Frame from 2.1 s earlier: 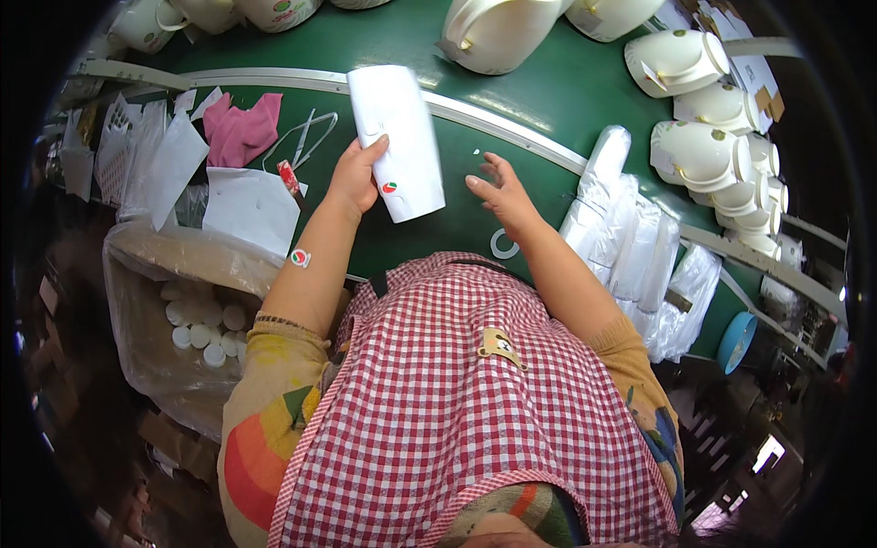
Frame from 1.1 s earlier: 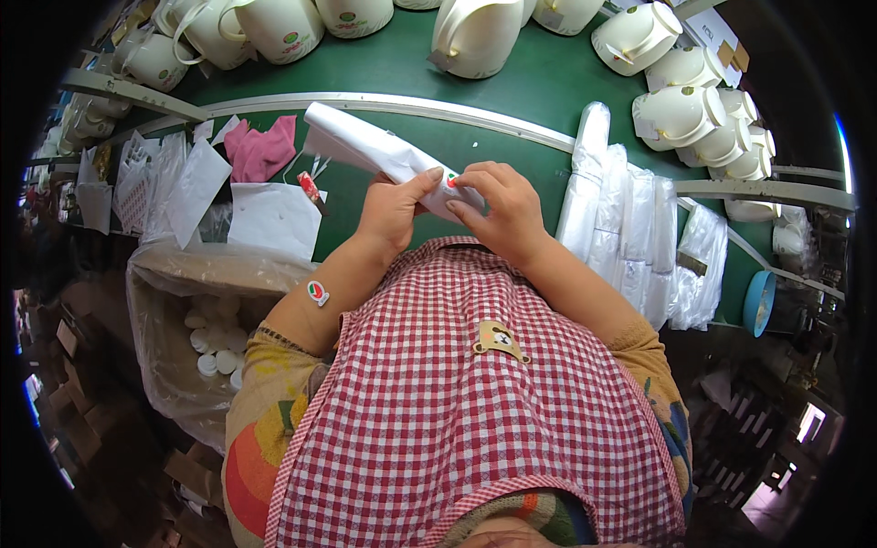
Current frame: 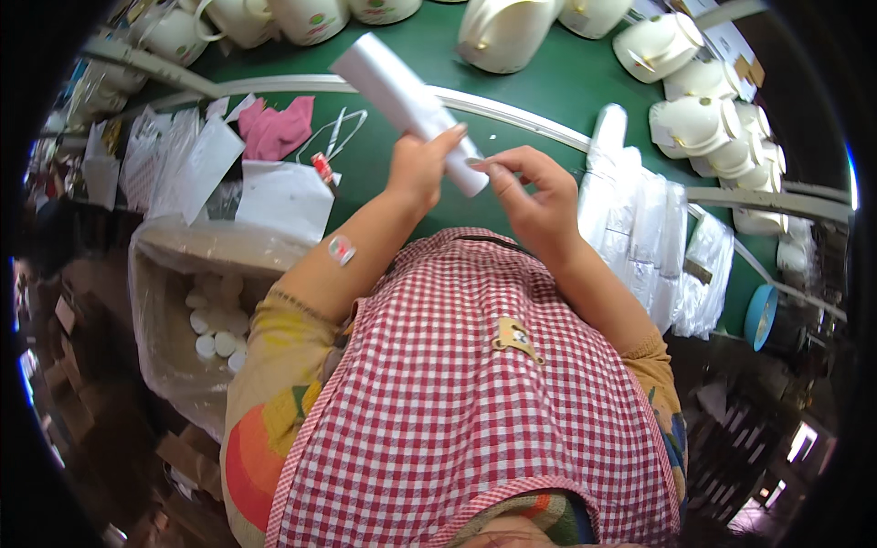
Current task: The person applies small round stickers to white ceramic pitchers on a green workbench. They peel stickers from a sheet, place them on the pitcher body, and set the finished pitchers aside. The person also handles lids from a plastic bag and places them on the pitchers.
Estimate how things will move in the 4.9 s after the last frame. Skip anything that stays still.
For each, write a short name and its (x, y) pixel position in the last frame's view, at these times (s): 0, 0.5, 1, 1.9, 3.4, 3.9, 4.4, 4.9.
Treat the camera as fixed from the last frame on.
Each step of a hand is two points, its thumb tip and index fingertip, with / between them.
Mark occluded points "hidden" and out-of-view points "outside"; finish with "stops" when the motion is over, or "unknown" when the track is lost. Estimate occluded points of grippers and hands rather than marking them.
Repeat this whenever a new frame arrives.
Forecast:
nearly empty white sticker sheet: (408, 110) (437, 87) (446, 106) (440, 101) (457, 126) (453, 125) (435, 130) (516, 100)
left hand: (459, 130)/(451, 126) (468, 112)/(467, 109) (451, 144)/(460, 116) (465, 150)/(466, 133) (449, 129)/(479, 128) (453, 135)/(473, 131) (441, 135)/(455, 126) (537, 139)/(536, 145)
right hand: (490, 174)/(488, 169) (463, 194)/(462, 163) (498, 165)/(508, 134) (506, 180)/(506, 161) (500, 184)/(505, 159) (519, 180)/(522, 162) (533, 173)/(526, 168) (494, 181)/(487, 160)

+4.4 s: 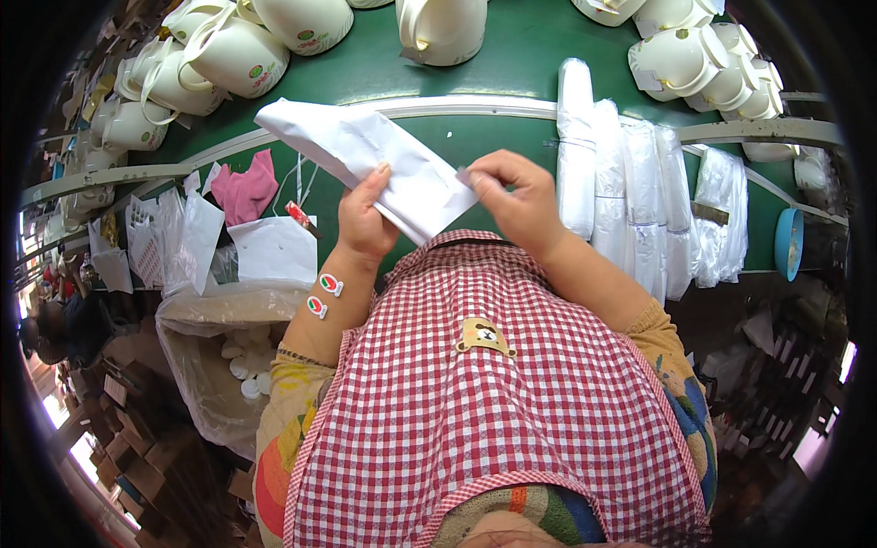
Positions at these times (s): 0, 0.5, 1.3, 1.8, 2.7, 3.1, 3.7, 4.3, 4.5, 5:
nearly empty white sticker sheet: (370, 162) (443, 100) (657, 195) (616, 348) hidden hidden hidden hidden hidden hidden
sheet with rows of red-green stickers: (145, 241) (145, 241) (145, 241) (145, 241) (145, 241) (148, 255) (171, 229) (421, 135) (455, 142) (488, 155)
left hand: (375, 167)/(392, 148) (476, 137)/(482, 139) (522, 177)/(503, 156) (407, 148)/(411, 144) (176, 255)/(170, 264) (171, 263)/(164, 264) (224, 212)/(222, 208) (351, 178)/(322, 159) (399, 177)/(400, 163) (454, 190)/(459, 181)
right hand: (477, 180)/(469, 175) (425, 212)/(403, 200) (647, 240)/(651, 227) (608, 358)/(610, 358) (584, 206)/(591, 200) (587, 240)/(593, 237) (361, 179)/(361, 176) (477, 130)/(462, 130) (527, 136)/(511, 132) (460, 183)/(449, 153)

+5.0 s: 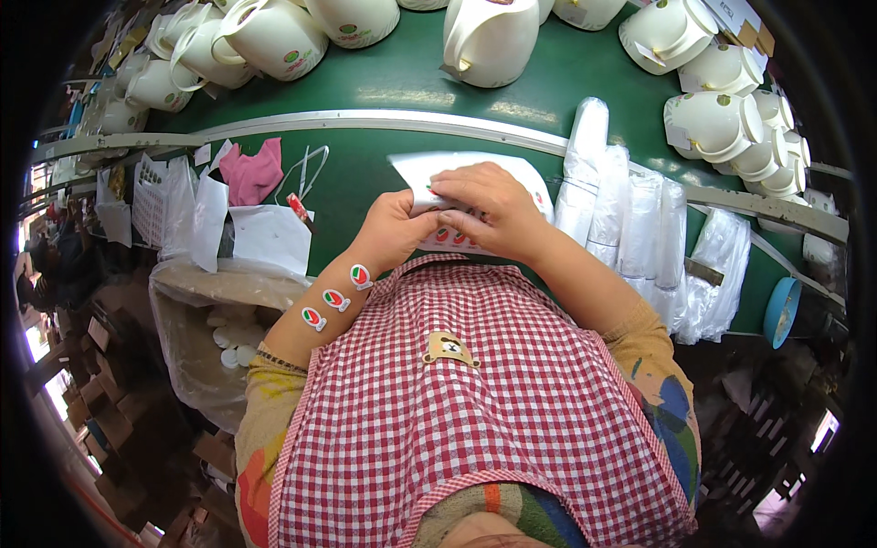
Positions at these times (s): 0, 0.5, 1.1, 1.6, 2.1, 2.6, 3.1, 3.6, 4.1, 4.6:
sheet with rows of red-green stickers: (473, 199) (455, 222) (481, 180) (464, 213) (457, 205) (455, 201) (451, 195) (440, 205) (454, 193) (440, 189)
left hand: (443, 218)/(450, 209) (446, 215)/(456, 212) (460, 200)/(468, 188) (455, 205)/(464, 200) (457, 203)/(464, 195) (448, 202)/(456, 195) (439, 204)/(446, 193) (437, 216)/(448, 207) (440, 208)/(447, 200) (423, 208)/(435, 194)
right hand: (447, 216)/(440, 186) (453, 204)/(453, 198) (423, 231)/(405, 216) (470, 199)/(465, 188) (465, 194)/(466, 174) (461, 177)/(460, 163) (474, 190)/(472, 161) (463, 215)/(455, 206) (469, 181)/(467, 169) (460, 219)/(460, 146)

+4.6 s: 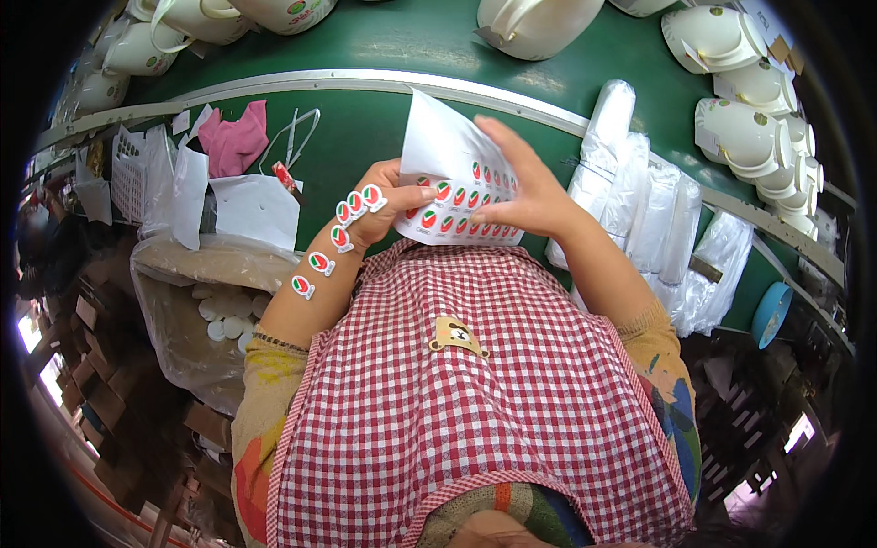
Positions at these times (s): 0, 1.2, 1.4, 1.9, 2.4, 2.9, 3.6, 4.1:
sheet with rows of red-green stickers: (459, 181) (449, 210) (454, 208) (486, 234) (455, 198) (464, 191) (470, 195) (460, 211)
left hand: (432, 193)/(445, 175) (439, 193)/(440, 185) (442, 197)/(443, 187) (471, 197)/(477, 178) (430, 197)/(433, 181) (442, 197)/(443, 182) (444, 196)/(449, 181) (423, 197)/(425, 184)
right hand: (473, 207)/(480, 124) (471, 206)/(466, 199) (477, 201)/(471, 202) (432, 191)/(415, 178) (492, 202)/(489, 179) (522, 158)/(520, 150) (518, 169)/(513, 143) (501, 206)/(493, 202)

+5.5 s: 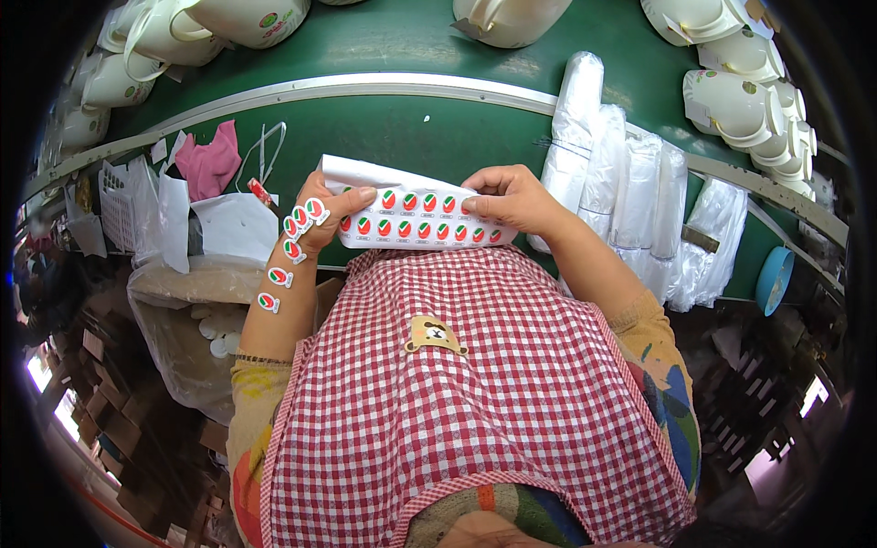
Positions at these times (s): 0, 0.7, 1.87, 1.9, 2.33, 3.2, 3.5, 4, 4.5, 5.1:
sheet with rows of red-green stickers: (418, 208) (454, 127) (411, 219) (412, 220) (411, 216) (463, 129) (426, 146) (406, 189) stops
left hand: (369, 193)/(370, 177) (453, 184)/(449, 164) (357, 201)/(361, 178) (357, 203)/(360, 179) (349, 202)/(354, 179) (426, 114)/(442, 128) (392, 140)/(409, 134) (346, 185)/(352, 157) stops
right hand: (465, 206)/(457, 198) (352, 222)/(330, 208) (469, 223)/(457, 205) (470, 222)/(458, 205) (480, 203)/(474, 204) (381, 235)/(362, 227) (442, 218)/(434, 188) (494, 191)/(484, 167) (501, 183)/(492, 173) (495, 179)/(491, 181)

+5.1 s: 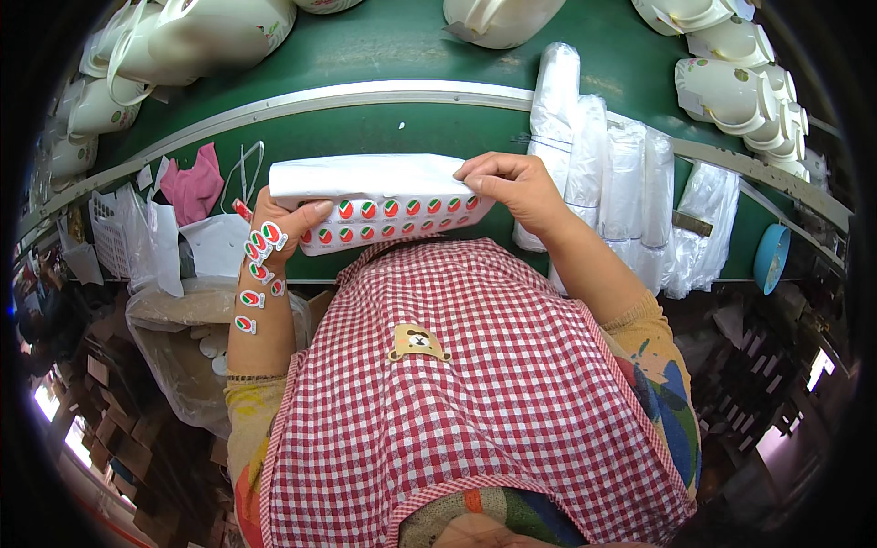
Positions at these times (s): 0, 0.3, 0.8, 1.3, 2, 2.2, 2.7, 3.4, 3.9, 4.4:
sheet with rows of red-green stickers: (381, 201) (381, 198) (377, 194) (376, 172) (396, 132) (230, 147) (188, 206) stops
white plastic lids: hidden hidden hidden hidden hidden hidden hidden (243, 397) (308, 328) (312, 346)
left hand: (326, 207)/(325, 179) (327, 206)/(326, 178) (327, 207)/(324, 176) (329, 178)/(335, 164) (332, 142)/(354, 136) (181, 188)/(190, 178) (174, 288)/(171, 291) (269, 343)/(265, 340) (302, 348)/(285, 341) (294, 350)/(283, 339)
right hand: (470, 184)/(466, 186) (473, 181)/(467, 184) (473, 187)/(465, 183) (493, 131)/(488, 130) (349, 261)/(338, 248) (452, 138)/(447, 123) (444, 124)/(439, 120) (234, 367)/(227, 360) (313, 331)/(308, 312) (312, 348)/(309, 324)

